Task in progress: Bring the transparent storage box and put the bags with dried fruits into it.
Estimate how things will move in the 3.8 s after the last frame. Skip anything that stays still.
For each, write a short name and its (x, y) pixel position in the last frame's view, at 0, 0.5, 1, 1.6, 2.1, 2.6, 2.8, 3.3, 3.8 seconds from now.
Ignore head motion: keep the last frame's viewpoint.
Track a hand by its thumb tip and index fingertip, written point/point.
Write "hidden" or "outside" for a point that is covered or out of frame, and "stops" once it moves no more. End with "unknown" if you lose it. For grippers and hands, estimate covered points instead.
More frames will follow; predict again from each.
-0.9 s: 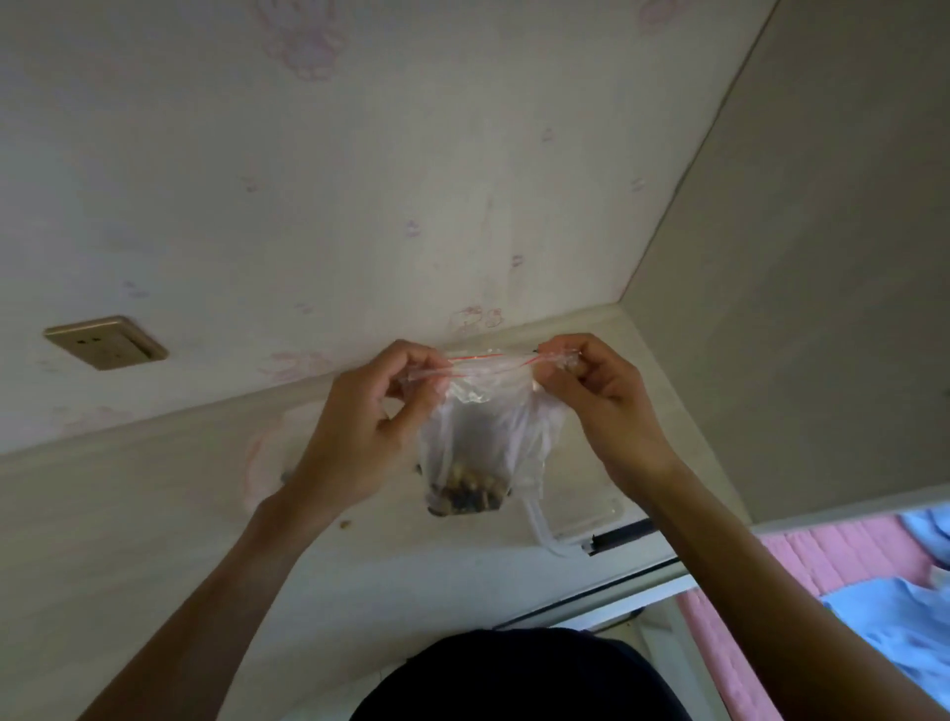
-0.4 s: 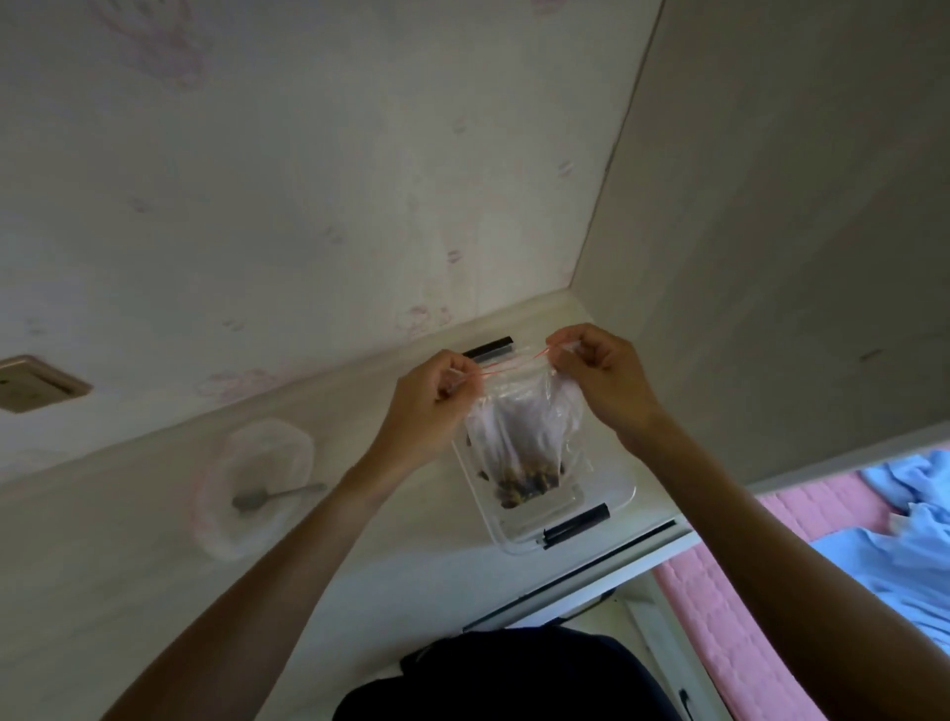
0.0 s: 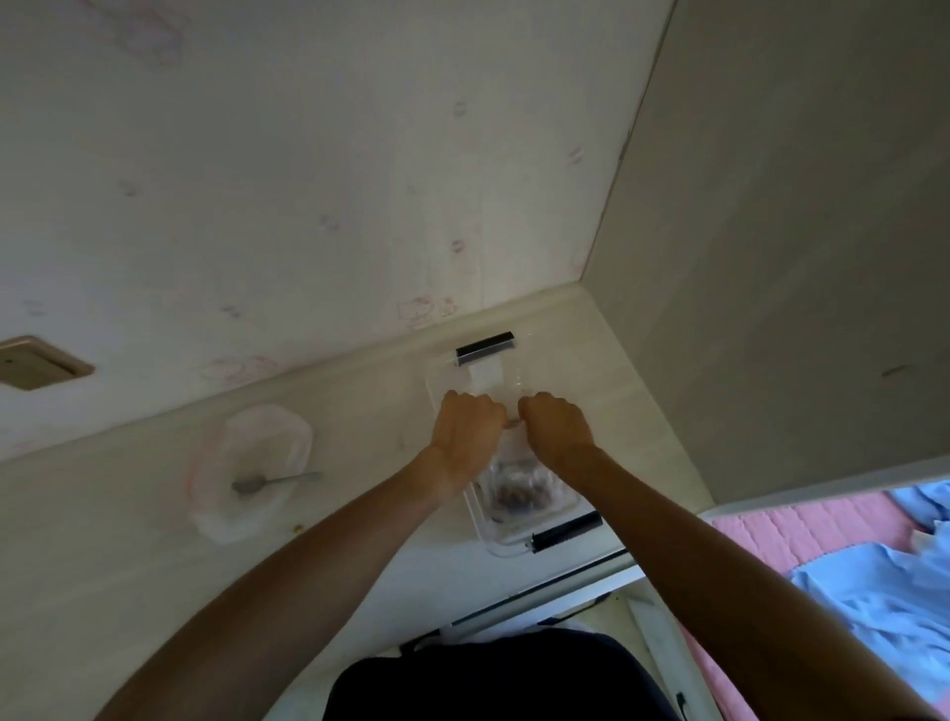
clear zip bag of dried fruits: (515, 470) (520, 471) (520, 471) (503, 579) outside outside outside outside hidden
transparent storage box with black latches: (520, 443) (520, 443) (523, 443) (513, 558) outside outside outside outside hidden
left hand: (471, 418)/(481, 426) (492, 383)/(492, 373) (503, 342)/(472, 366) (457, 447)/(431, 469) (631, 720)/(604, 709) outside outside outside unknown
right hand: (535, 414)/(530, 417) (537, 400)/(533, 379) (598, 498)/(585, 527) (620, 660)/(579, 669) outside outside outside outside unknown

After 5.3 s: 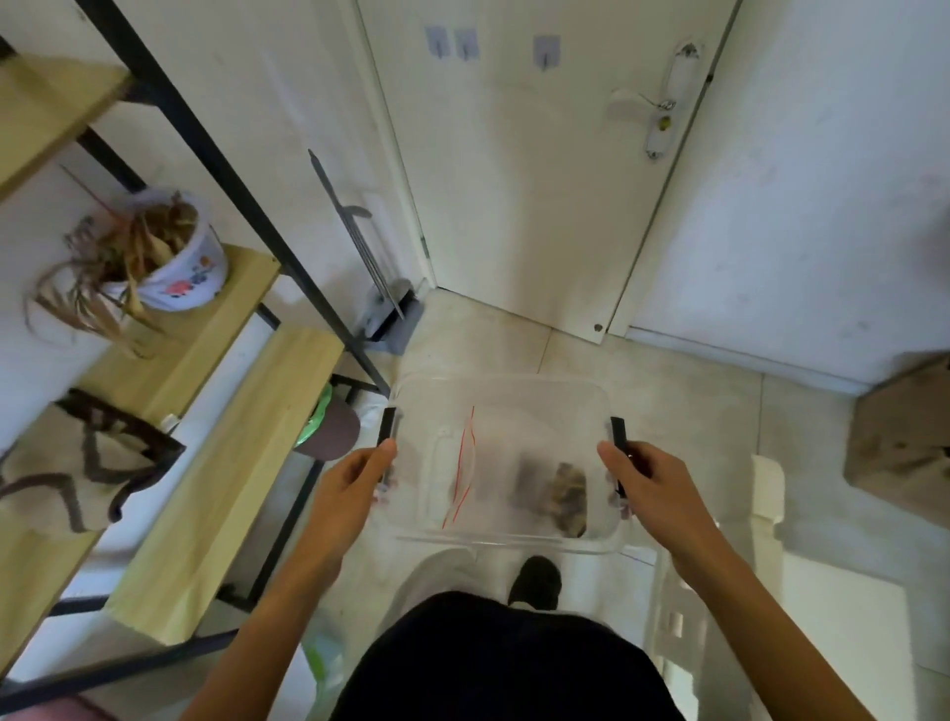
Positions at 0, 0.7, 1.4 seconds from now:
clear zip bag of dried fruits: (520, 479) (329, 273) outside
transparent storage box with black latches: (502, 461) (312, 265) outside
left hand: (389, 445)/(398, 463) (201, 289)/(233, 322) outside
right hand: (601, 443)/(602, 470) (379, 207)/(386, 227) outside

